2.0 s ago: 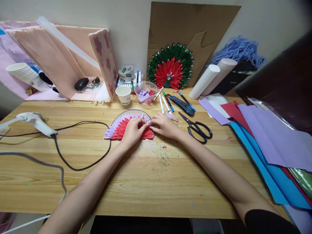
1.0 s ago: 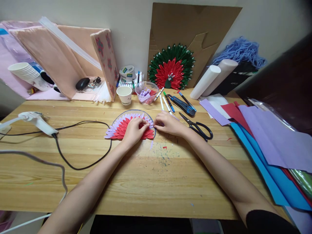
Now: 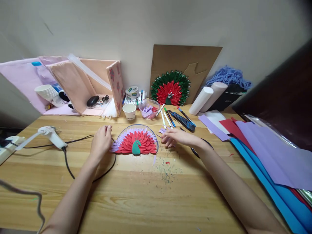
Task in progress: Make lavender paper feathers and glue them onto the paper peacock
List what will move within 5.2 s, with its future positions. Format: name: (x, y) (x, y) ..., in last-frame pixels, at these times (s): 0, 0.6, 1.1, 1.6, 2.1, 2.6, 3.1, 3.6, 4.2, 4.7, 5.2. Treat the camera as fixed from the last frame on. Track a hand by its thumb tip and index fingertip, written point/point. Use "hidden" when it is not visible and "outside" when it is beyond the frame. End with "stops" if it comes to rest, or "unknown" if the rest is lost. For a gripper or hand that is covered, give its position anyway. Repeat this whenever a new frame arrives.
black scissors: (196, 146) (196, 146) (196, 146) (196, 146) (196, 146) (196, 146) (196, 146) (196, 146) (196, 146) (194, 141) (204, 144)
lavender paper scrap: (163, 133) (166, 135) (177, 133) (193, 129) (195, 137) (192, 137) (190, 137) (185, 140) (185, 138) (177, 133) (172, 125)
left hand: (111, 126)/(113, 129) (123, 132)/(130, 135) unknown
right hand: (162, 135)/(162, 138) (172, 131)/(171, 128) (184, 133)/(184, 135) (196, 136)/(195, 134) (195, 139)/(194, 137) (193, 140)/(198, 140) (192, 139)/(194, 136) (191, 138)/(189, 135) (191, 138)/(192, 140) (203, 148)/(206, 145) (200, 150)/(197, 148)

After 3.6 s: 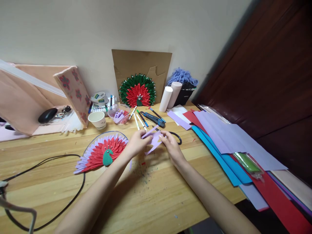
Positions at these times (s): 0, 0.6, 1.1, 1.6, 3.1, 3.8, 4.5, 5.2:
black scissors: (172, 136) (172, 136) (166, 137) (170, 139) (157, 150) (155, 152) stops
lavender paper scrap: (154, 139) (154, 137) (146, 134) (140, 127) (141, 129) (143, 130) (141, 132) (140, 133)
left hand: (154, 137)/(152, 140) (158, 134)/(155, 135) (149, 128)/(146, 132) (141, 122)/(139, 124) (144, 124)/(142, 127) (146, 125)/(143, 127) (144, 123)/(141, 129) (144, 124)/(141, 130)
right hand: (158, 136)/(157, 134) (158, 136)/(160, 137) (172, 142)/(173, 138) (165, 145)/(164, 144) (165, 150)/(153, 156) (164, 151)/(151, 158) (164, 152)/(152, 159) (161, 155)/(152, 159)

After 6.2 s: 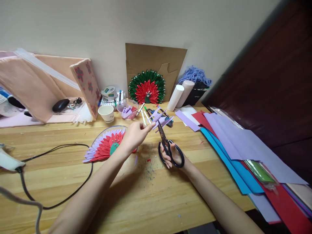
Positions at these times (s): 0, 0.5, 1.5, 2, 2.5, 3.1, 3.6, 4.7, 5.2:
black scissors: (166, 146) (165, 147) (163, 148) (163, 149) (163, 147) (164, 147) (164, 147) (181, 136) (181, 136)
lavender paper scrap: (160, 119) (158, 122) (160, 129) (159, 132) (157, 133) (156, 134) (155, 136) (161, 145) (161, 145)
small lavender paper feather: hidden hidden hidden hidden hidden hidden (154, 131) (167, 136) (167, 137)
left hand: (155, 123)/(146, 133) (151, 122)/(151, 128) (154, 123)/(152, 129) (156, 123)/(152, 130) (157, 123)/(153, 129) (159, 126)/(153, 131) (159, 128)/(153, 133) (168, 136)/(166, 133) (166, 138)/(167, 136)
right hand: (173, 144)/(162, 151) (169, 148)/(160, 152) (169, 150)/(158, 153) (171, 151)/(157, 155) (168, 149)/(158, 154) (163, 150)/(160, 152) (167, 150)/(160, 153) (169, 137)/(167, 136) (167, 139)/(167, 137)

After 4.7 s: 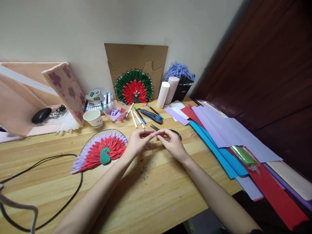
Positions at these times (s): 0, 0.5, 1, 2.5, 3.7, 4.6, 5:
left hand: (156, 135)/(155, 132) (155, 137)/(156, 135) (157, 137)/(157, 136) (158, 136)/(157, 134) (158, 137)/(158, 134) (150, 135)/(152, 130) (153, 139)/(154, 140)
right hand: (157, 136)/(156, 135) (156, 138)/(156, 136) (157, 137)/(158, 136) (159, 136)/(158, 135) (159, 138)/(160, 137) (160, 135)/(164, 135) (157, 138)/(161, 137)

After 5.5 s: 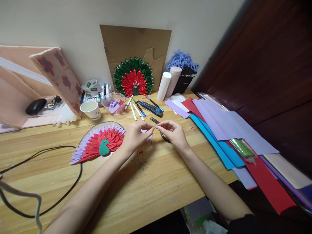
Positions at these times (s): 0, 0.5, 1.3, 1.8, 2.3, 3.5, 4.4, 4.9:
small lavender paper feather: (156, 127) (156, 128) (157, 128) (159, 126) (156, 135) (126, 138) (125, 137) (124, 136)
left hand: (154, 129)/(155, 129) (158, 129)/(156, 133) (157, 129)/(158, 135) (157, 131)/(158, 134) (157, 139)/(157, 146) (82, 152)/(88, 160) (86, 153)/(92, 160) (87, 153)/(92, 160)
right hand: (157, 128)/(158, 126) (157, 129)/(158, 125) (159, 127)/(159, 124) (163, 123)/(161, 120) (155, 133)/(156, 131) (128, 138)/(129, 137) (127, 139)/(127, 139) (126, 136)/(126, 137)

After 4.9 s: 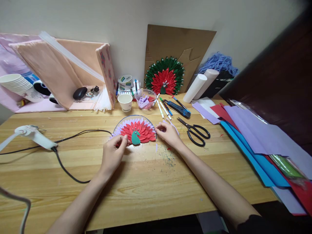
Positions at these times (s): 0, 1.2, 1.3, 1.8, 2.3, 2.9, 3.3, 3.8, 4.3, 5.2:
left hand: (128, 137)/(129, 145) (129, 138)/(130, 146) (130, 138)/(130, 146) (136, 144)/(137, 147) (142, 150)/(145, 151) (142, 150)/(145, 152) (141, 150)/(145, 153) (141, 150)/(144, 152) (141, 150)/(145, 152) (139, 146)/(140, 138)

